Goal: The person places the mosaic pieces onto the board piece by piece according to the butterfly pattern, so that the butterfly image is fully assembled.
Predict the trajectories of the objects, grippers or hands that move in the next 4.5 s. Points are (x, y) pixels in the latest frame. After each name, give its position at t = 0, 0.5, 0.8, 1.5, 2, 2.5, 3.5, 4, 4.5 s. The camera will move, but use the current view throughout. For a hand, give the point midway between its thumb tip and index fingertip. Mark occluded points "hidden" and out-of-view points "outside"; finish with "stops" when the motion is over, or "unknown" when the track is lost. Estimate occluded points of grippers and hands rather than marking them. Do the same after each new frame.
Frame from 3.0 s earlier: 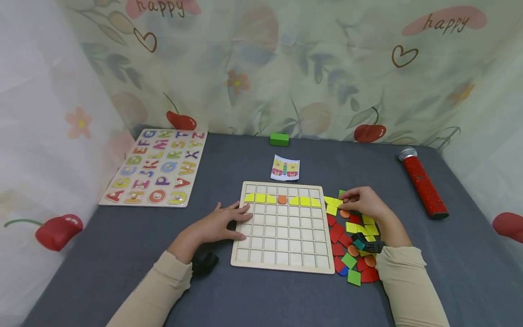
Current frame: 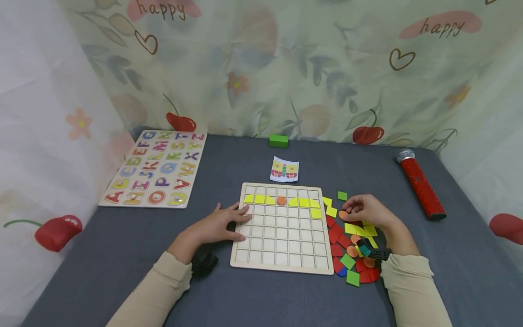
orange round tile: (344, 214) (337, 210) (320, 208) (304, 212) stops
yellow square tile: (331, 212) (331, 212) (331, 212) hidden hidden (331, 210) (323, 205) (299, 205) (293, 210)
right hand: (341, 212) (331, 206) (318, 204) (302, 209) (315, 207) (328, 207) (323, 200) (300, 201) (293, 206)

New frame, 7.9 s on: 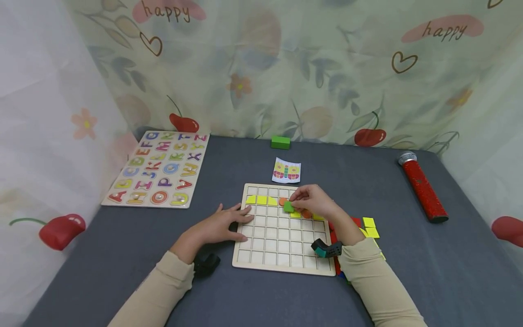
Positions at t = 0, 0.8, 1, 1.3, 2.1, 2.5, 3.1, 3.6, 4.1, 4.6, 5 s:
yellow square tile: (351, 230) (351, 230) (351, 230) (351, 230) (351, 230) (351, 230) (354, 231) (348, 225) (316, 212) (286, 208) (274, 208)
right hand: (290, 202) (286, 209) (293, 208) (306, 204) (341, 207) (350, 221) (350, 229) (344, 219) (315, 207) (287, 204) (274, 203)

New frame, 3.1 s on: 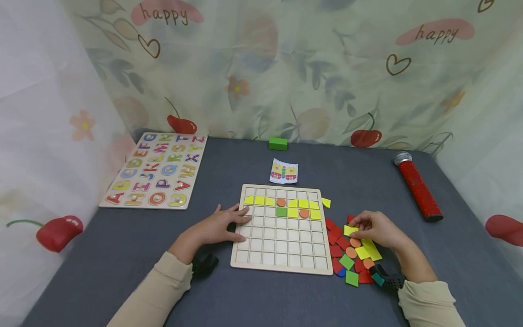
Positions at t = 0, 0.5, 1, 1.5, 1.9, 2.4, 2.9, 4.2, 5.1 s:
yellow square tile: (351, 231) (344, 224) (314, 212) (284, 208) (272, 208) stops
right hand: (347, 228) (341, 219) (312, 207) (284, 204) (272, 204) (271, 206) (281, 205) (348, 235) (349, 234)

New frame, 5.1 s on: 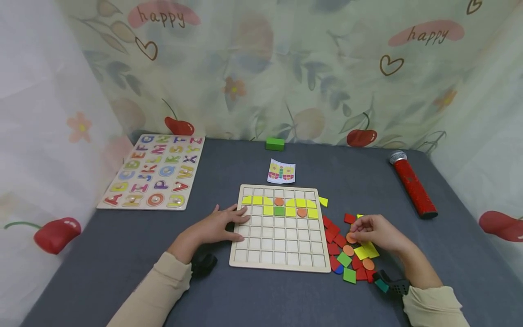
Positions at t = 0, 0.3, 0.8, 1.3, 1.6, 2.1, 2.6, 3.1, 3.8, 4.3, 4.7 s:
orange round tile: (351, 237) (335, 225) (298, 212) (269, 207) (259, 207) stops
yellow square tile: (362, 219) (362, 219) (362, 219) (362, 219) (362, 219) (362, 219) (362, 219) (362, 219) (362, 219) (364, 219) (348, 209)
right hand: (346, 231) (330, 220) (294, 208) (268, 202) (259, 202) (259, 204) (280, 204) (308, 200) (350, 205) (357, 217) (343, 205)

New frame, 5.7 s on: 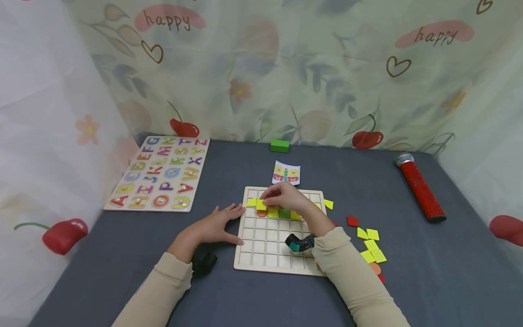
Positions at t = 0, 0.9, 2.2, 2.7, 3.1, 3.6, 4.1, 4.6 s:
yellow square tile: (261, 205) (250, 211) stops
yellow quarter-circle tile: (329, 204) (329, 204) (328, 204) (327, 202) (297, 206) (261, 219) (250, 221) (249, 221)
right hand: (263, 199) (254, 208) (326, 200) (325, 199) (298, 201) (263, 213) (254, 218) (255, 219)

